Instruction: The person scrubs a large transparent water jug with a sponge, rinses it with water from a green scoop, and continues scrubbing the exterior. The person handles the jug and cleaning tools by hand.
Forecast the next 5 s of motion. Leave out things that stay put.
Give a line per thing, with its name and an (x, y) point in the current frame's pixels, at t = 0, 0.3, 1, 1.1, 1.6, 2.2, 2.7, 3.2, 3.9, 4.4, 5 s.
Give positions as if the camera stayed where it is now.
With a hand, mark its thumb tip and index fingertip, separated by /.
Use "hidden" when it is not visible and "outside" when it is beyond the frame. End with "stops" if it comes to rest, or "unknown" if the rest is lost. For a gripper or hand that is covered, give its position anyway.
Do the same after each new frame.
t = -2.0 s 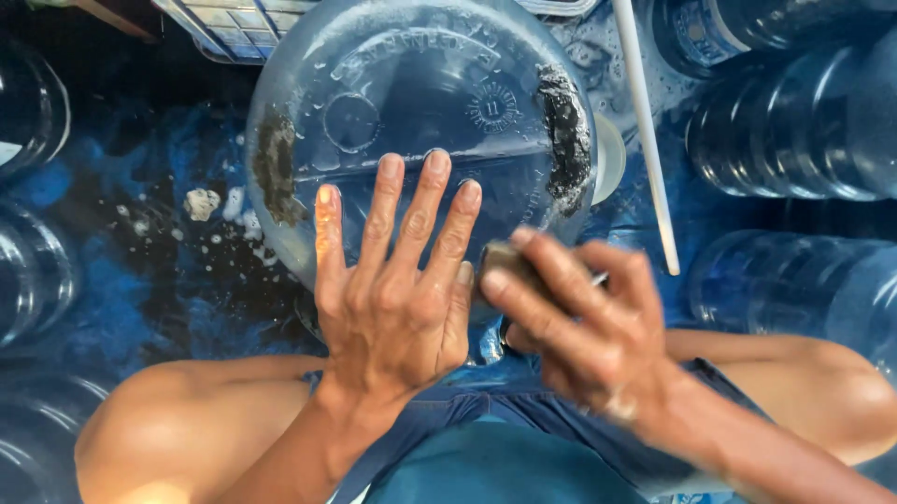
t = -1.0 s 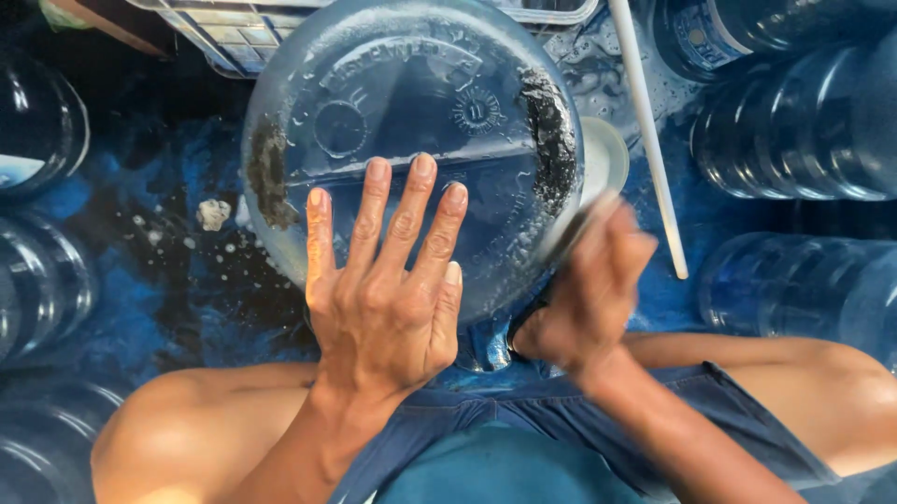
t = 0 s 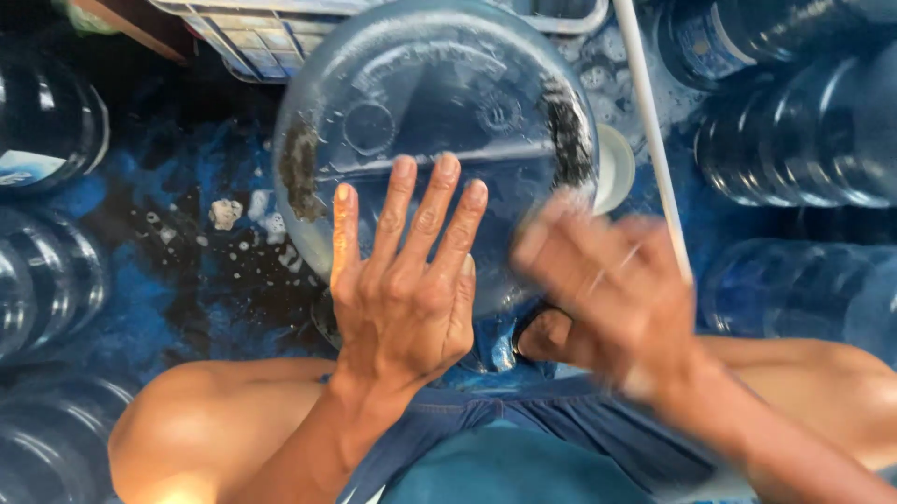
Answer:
large transparent water jug with dark patches: (437, 154) (436, 158) (448, 167) (448, 168) (472, 189) (482, 206) (484, 200) (495, 225) (500, 221) (481, 224) (471, 198)
small scrub brush: (540, 231) (574, 196) (524, 282) (571, 236) (550, 201) (429, 48) (373, 169) (394, 111) (373, 178) (388, 149) (371, 155)
left hand: (463, 263)/(480, 186) (464, 265)/(483, 188) (464, 267)/(488, 197) (463, 267)/(490, 199) (488, 286)/(515, 221) (497, 290)/(520, 226) (516, 298)/(528, 244) (547, 321)/(564, 258) (547, 320)/(565, 255) (525, 299)/(541, 243) (502, 291)/(507, 236)
right hand: (535, 303)/(525, 242) (582, 240)/(563, 193) (540, 327)/(512, 292) (546, 294)/(547, 239) (536, 316)/(537, 205) (516, 85)/(400, 59) (452, 220)/(352, 184) (433, 143)/(401, 111) (461, 210)/(370, 206) (515, 168)/(369, 163) (461, 204)/(380, 185)

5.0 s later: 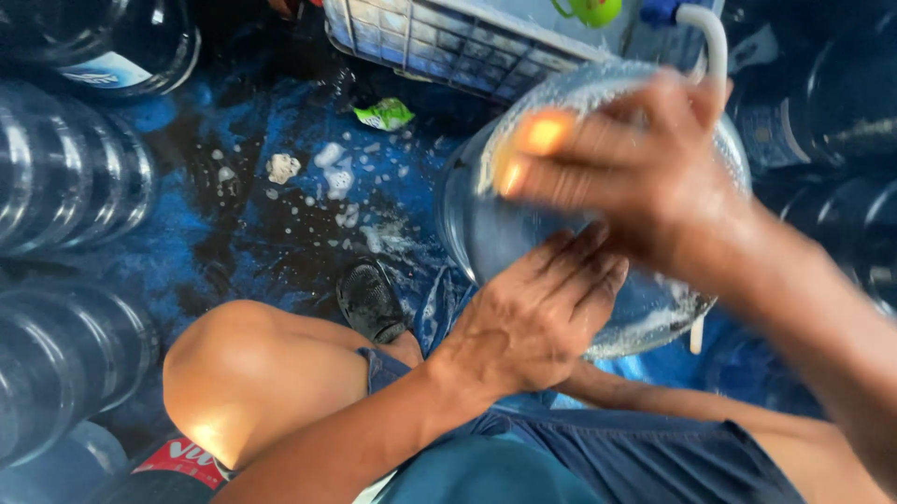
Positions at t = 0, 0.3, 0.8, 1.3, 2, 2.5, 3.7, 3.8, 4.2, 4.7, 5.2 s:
large transparent water jug with dark patches: (594, 213) (588, 210) (580, 209) (590, 222) (600, 253) (594, 262) (519, 185) (524, 185) (519, 190) (518, 191) (520, 200)
small scrub brush: (516, 151) (513, 164) (544, 134) (482, 185) (524, 159) (660, 127) (579, 256) (606, 250) (650, 193) (586, 313) (637, 216)
left hand: (603, 305)/(619, 256) (599, 303)/(612, 262) (596, 304)/(614, 252) (601, 318)/(618, 273) (618, 347)/(642, 305) (567, 314)/(616, 224) (570, 215)/(591, 149) (569, 221)/(604, 157) (566, 225)/(606, 163) (553, 220)/(594, 165) (548, 234)/(598, 184)
right hand: (580, 217)/(521, 180) (554, 204)/(508, 183) (614, 186)/(536, 149) (561, 214)/(479, 205) (574, 175)/(542, 160) (702, 156)/(666, 107) (589, 338)/(579, 272) (618, 233)/(601, 252) (676, 239)/(644, 194) (588, 350)/(579, 323) (633, 255)/(656, 217)

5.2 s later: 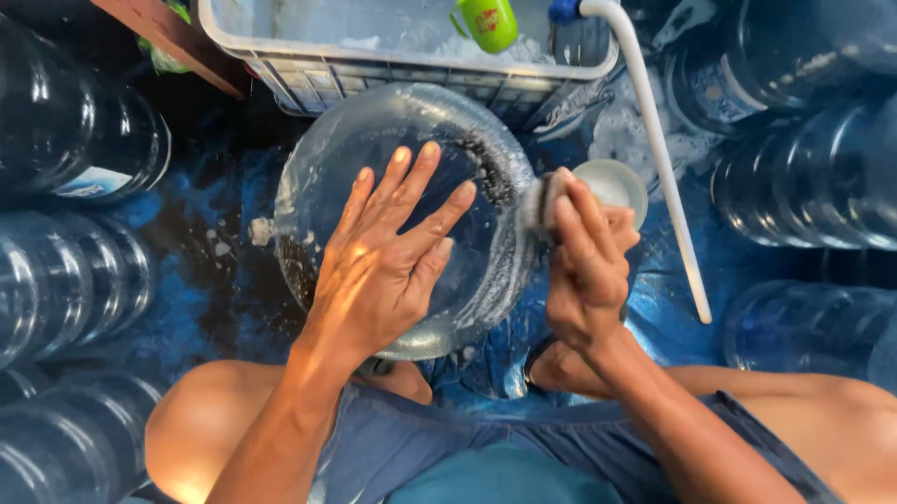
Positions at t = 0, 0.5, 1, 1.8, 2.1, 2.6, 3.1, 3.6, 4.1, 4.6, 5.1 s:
large transparent water jug with dark patches: (406, 221) (434, 217) (490, 204) (465, 194) (464, 204) (452, 202) (440, 204) (444, 210) (445, 214) (434, 181) (434, 181)
small scrub brush: (542, 206) (497, 312) (571, 251) (534, 260) (558, 251) (494, 328) (584, 240) (536, 305) (571, 241) (518, 282) (536, 261)
left hand: (447, 245)/(475, 189) (498, 231)/(508, 163) (552, 190)/(575, 143) (512, 156)/(512, 97) (509, 167)/(504, 109) (495, 170)/(495, 112) (483, 178)/(487, 119) (482, 189)/(501, 136) (484, 198)/(501, 144) (461, 140)/(425, 84) (468, 137)/(423, 83)
right hand: (557, 243)/(551, 204) (503, 338)/(481, 318) (578, 291)/(561, 252) (556, 298)/(522, 273) (571, 280)/(551, 246) (513, 356)/(486, 336) (582, 268)/(591, 232) (539, 311)/(538, 312) (557, 275)/(576, 240) (525, 300)/(522, 306) (523, 288)/(523, 271)

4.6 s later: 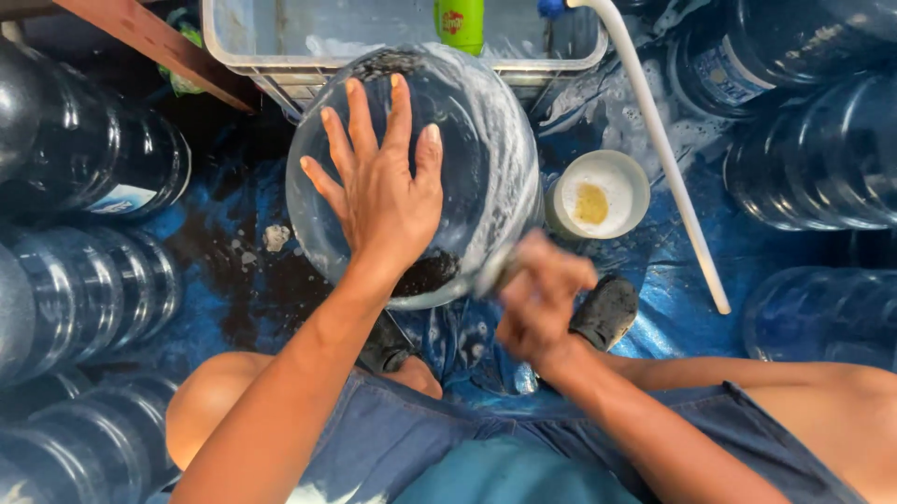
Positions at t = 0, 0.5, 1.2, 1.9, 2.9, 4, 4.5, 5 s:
large transparent water jug with dark patches: (413, 176) (414, 176) (432, 180) (440, 190) (441, 205) (468, 207) (480, 218) (475, 226)
small scrub brush: (499, 270) (508, 247) (482, 292) (532, 222) (496, 258) (463, 310) (570, 170) (489, 264)
left hand: (435, 134)/(400, 84) (442, 132)/(398, 83) (474, 141)/(434, 88) (483, 153)/(446, 100) (492, 194)/(472, 133) (477, 172)/(502, 150) (486, 194)/(507, 154) (472, 199)/(480, 125)
right hand: (507, 288)/(504, 293) (497, 274)/(496, 257) (497, 329)/(455, 291) (543, 258)/(509, 215) (531, 277)/(479, 252) (495, 337)/(442, 307) (590, 213)/(535, 160) (538, 303)/(453, 262)

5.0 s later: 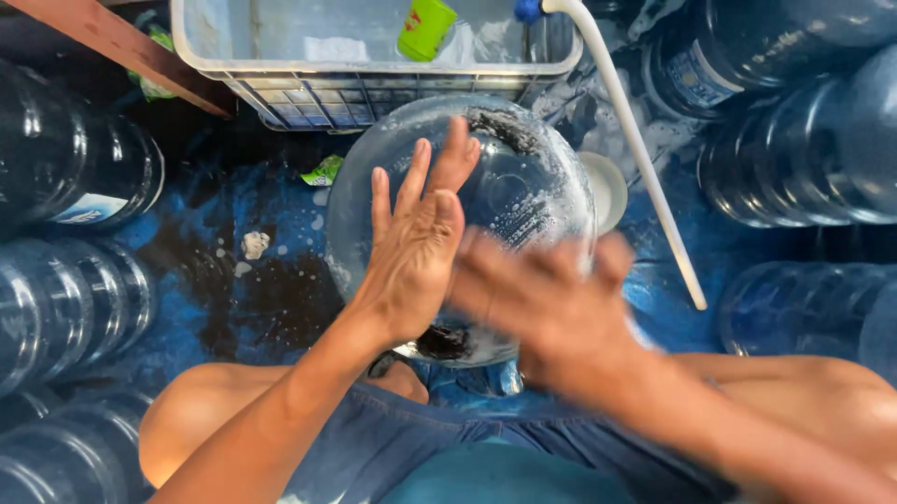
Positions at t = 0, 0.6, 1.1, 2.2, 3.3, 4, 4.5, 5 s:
large transparent water jug with dark patches: (461, 230) (457, 226) (411, 192) (401, 177) (402, 196) (423, 198) (434, 207) (437, 220)
small scrub brush: (476, 266) (476, 280) (544, 215) (454, 294) (516, 244) (544, 192) (504, 243) (474, 336)
left hand: (458, 203)/(463, 128) (459, 207)/(456, 133) (460, 196)/(445, 121) (440, 143)/(402, 86) (438, 187)/(417, 121) (465, 193)/(458, 129) (454, 193)/(463, 146) (449, 204)/(475, 168)
right hand: (527, 304)/(440, 266) (545, 354)/(446, 281) (547, 250)/(556, 209) (438, 301)/(454, 305) (503, 271)/(513, 249) (547, 252)/(507, 214) (535, 286)/(478, 253) (482, 341)/(448, 315)

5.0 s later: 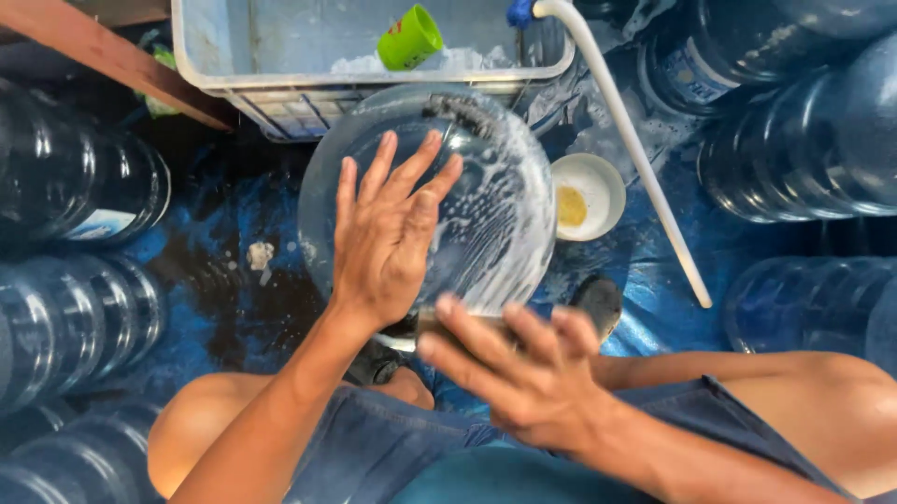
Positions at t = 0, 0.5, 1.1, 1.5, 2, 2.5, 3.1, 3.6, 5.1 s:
large transparent water jug with dark patches: (426, 216) (409, 211) (423, 235) (408, 248) (400, 215) (418, 237) (440, 250) (429, 251) (392, 209)
small scrub brush: (465, 330) (544, 232) (552, 187) (540, 217) (517, 205) (518, 215) (541, 215) (593, 174) (521, 265)
left hand: (436, 199)/(464, 164) (446, 219)/(443, 165) (461, 263)/(469, 210) (444, 280)/(463, 226) (441, 267)/(458, 249) (462, 317)/(479, 301) (463, 342)/(462, 322) (451, 345)/(451, 255) (403, 191)/(408, 158)
right hand: (474, 336)/(439, 309) (531, 273)/(555, 228) (558, 226)/(562, 167) (544, 257)/(538, 208) (528, 260)/(505, 229) (538, 301)/(498, 234) (531, 335)/(508, 255) (611, 194)/(588, 167) (517, 289)/(521, 273)

